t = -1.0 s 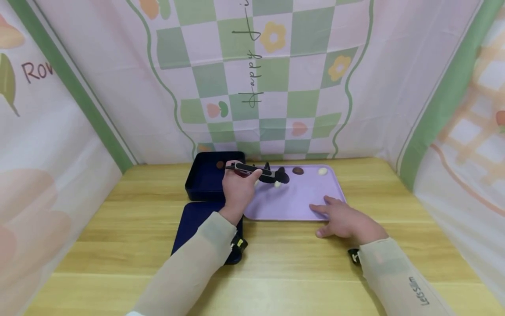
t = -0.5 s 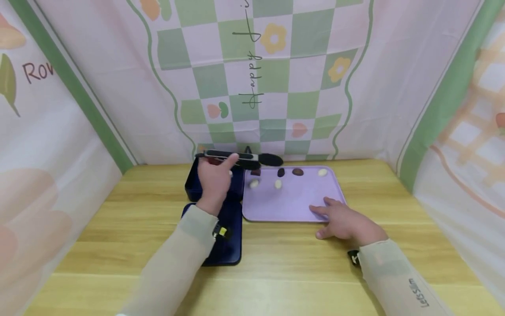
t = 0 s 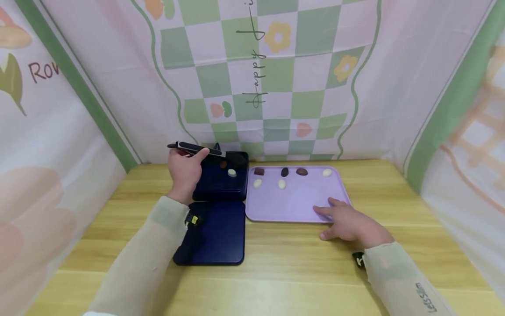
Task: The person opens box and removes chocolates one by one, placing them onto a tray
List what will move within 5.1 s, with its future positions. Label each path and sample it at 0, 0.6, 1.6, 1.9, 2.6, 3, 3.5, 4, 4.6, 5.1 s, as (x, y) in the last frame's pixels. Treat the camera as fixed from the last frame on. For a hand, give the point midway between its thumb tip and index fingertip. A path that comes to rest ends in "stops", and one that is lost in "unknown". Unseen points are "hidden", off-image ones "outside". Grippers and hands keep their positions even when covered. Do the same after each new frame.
black kitchen tongs: (207, 153) (214, 163) (209, 162) (207, 163) (201, 162) (219, 157) (257, 163) (277, 173) (286, 173) (288, 175)
white oval chocolate: (232, 173) (232, 173) (234, 175) (234, 177) (239, 168) (256, 164) hidden hidden (304, 185) (305, 183)
left hand: (209, 146) (218, 159) (211, 158) (208, 158) (201, 155) (220, 149) (261, 157) (284, 169) (291, 170) (291, 171)

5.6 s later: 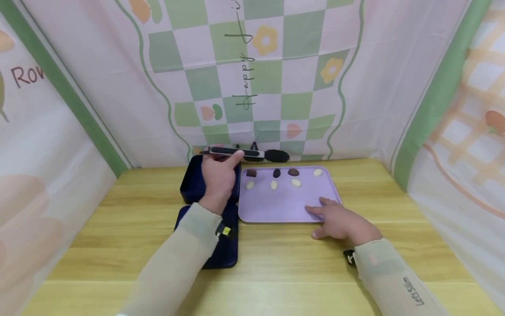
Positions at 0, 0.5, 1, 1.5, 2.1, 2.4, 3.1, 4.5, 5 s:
black kitchen tongs: (246, 154) (190, 153) (186, 162) (186, 165) (187, 165) (197, 161) (206, 167) (183, 167) (236, 157)
round brown chocolate: (215, 166) (215, 166) (215, 166) (215, 166) (215, 166) (215, 168) (218, 179) (221, 166) (273, 163)
left hand: (244, 150) (188, 148) (184, 157) (184, 160) (187, 160) (206, 159) (217, 164) (183, 163) (238, 153)

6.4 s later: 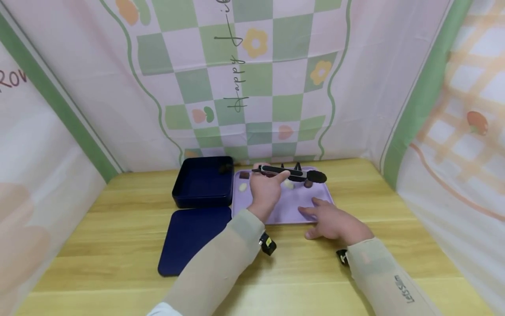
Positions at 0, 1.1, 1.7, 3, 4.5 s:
black kitchen tongs: (290, 174) (212, 140) (195, 160) (192, 168) (190, 175)
dark oval chocolate: (222, 169) (222, 169) hidden (220, 170) (215, 181)
left hand: (291, 169) (211, 136) (198, 155) (196, 165) (195, 171)

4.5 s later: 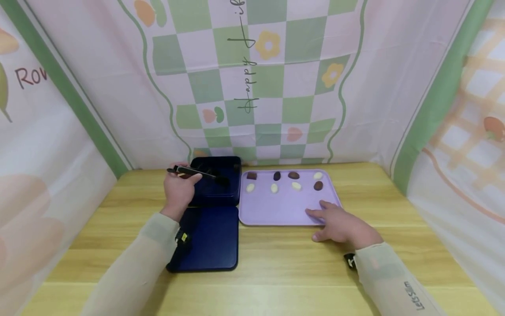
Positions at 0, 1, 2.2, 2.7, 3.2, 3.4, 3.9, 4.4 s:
black kitchen tongs: (199, 174) (210, 177) (239, 190) (239, 190) (228, 177) (207, 168) (212, 169) (212, 171)
dark oval chocolate: (223, 181) (242, 184) (255, 199) (252, 198) stops
left hand: (204, 170) (212, 173) (247, 186) (246, 186) (231, 174) (211, 165) (218, 166) (220, 169)

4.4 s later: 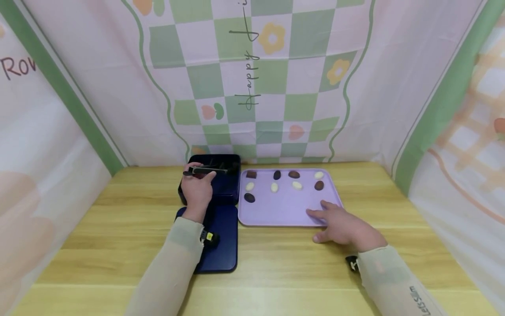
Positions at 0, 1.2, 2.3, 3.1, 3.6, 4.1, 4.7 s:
black kitchen tongs: (211, 169) (206, 171) (201, 172) (196, 172) (186, 168) (226, 169) (249, 186)
dark leaf-shaped chocolate: (230, 169) (229, 171) (227, 182) (224, 181) (222, 169) (263, 178) (273, 198)
left hand: (219, 168) (211, 168) (206, 167) (200, 168) (188, 161) (228, 164) (256, 180)

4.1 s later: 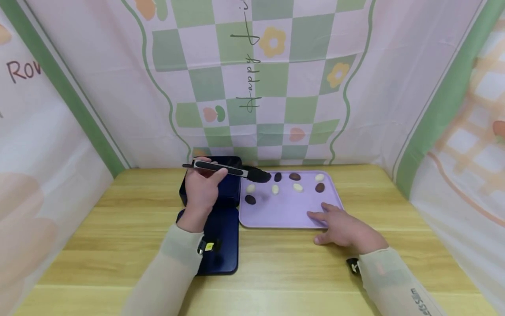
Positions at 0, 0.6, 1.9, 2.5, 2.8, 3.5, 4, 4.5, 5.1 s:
black kitchen tongs: (227, 170) (249, 187) (203, 158) (210, 168) (211, 169) (206, 167) (182, 170) (191, 171) (192, 170)
dark leaf-shaped chocolate: (264, 179) (274, 199) stops
small brown chocolate: (235, 166) (235, 166) (235, 166) hidden hidden hidden (224, 177) stops
left hand: (229, 165) (257, 181) (206, 158) (213, 166) (217, 167) (209, 165) (187, 164) (193, 164) (196, 163)

